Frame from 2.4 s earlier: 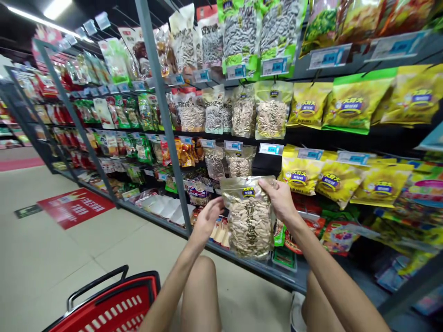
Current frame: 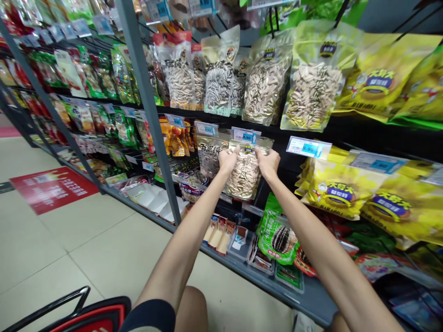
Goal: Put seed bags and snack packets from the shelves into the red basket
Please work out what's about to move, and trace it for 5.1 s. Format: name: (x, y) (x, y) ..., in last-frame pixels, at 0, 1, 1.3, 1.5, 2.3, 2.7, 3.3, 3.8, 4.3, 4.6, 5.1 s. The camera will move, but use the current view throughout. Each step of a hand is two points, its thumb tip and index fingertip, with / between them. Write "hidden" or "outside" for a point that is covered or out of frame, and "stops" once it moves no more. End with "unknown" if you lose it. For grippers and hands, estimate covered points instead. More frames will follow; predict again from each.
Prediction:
yellow snack packet with clear back: outside outside outside outside outside outside (271, 258) (259, 248) (259, 239) (263, 249) (254, 235)
yellow snack packet with clear back: hidden hidden hidden hidden outside outside (254, 251) (248, 254) hidden hidden hidden
right hand: (256, 147)/(259, 150) outside/(254, 328) unknown

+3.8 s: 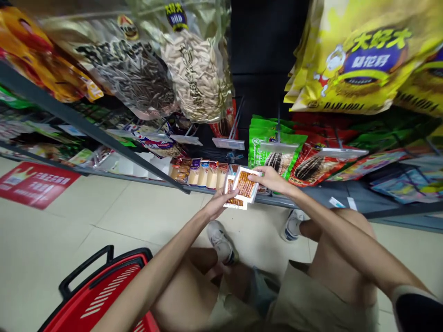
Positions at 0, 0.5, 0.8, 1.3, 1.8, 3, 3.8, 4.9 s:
yellow snack packet with clear back: (246, 184) (240, 177) (243, 189) (232, 176) (234, 177) (230, 172) (234, 171) (234, 177)
right hand: (246, 177)/(249, 177) (248, 176)/(249, 173) (249, 179)/(249, 181) (244, 165)/(240, 163) (240, 167)/(245, 169) (233, 170)/(232, 171) (238, 166)/(238, 165) unknown

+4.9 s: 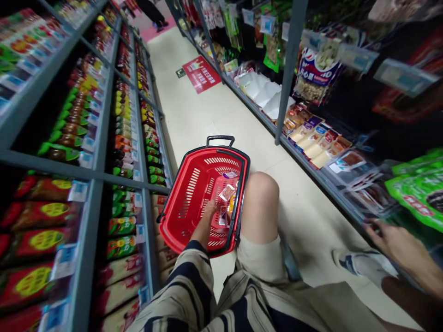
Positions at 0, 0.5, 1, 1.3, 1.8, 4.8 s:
yellow snack packet with red logo: hidden (235, 198) (231, 147) outside outside (346, 160)

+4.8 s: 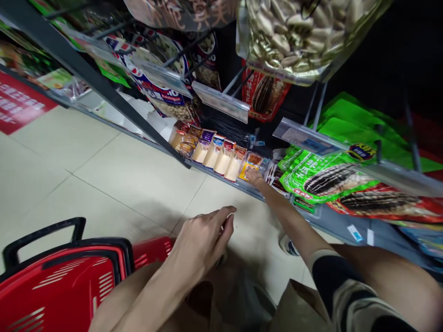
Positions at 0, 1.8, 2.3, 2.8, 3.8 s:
orange snack packet with clear back: hidden hidden hidden outside (281, 213)
right hand: (246, 181)/(246, 177) (279, 246)/(279, 240) (270, 246)/(270, 239) (267, 243)/(267, 235) (284, 226)/(281, 215)

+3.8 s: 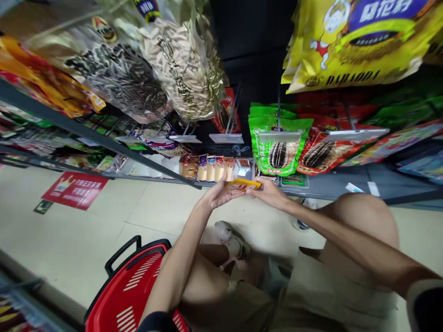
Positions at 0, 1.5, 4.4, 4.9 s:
orange snack packet with clear back: (245, 184) (252, 169) (255, 159) (255, 159)
left hand: (235, 171)/(244, 181) (238, 176)/(237, 174) (128, 264)/(139, 265) unknown
right hand: (245, 190)/(249, 187) (250, 168)/(254, 160) unknown

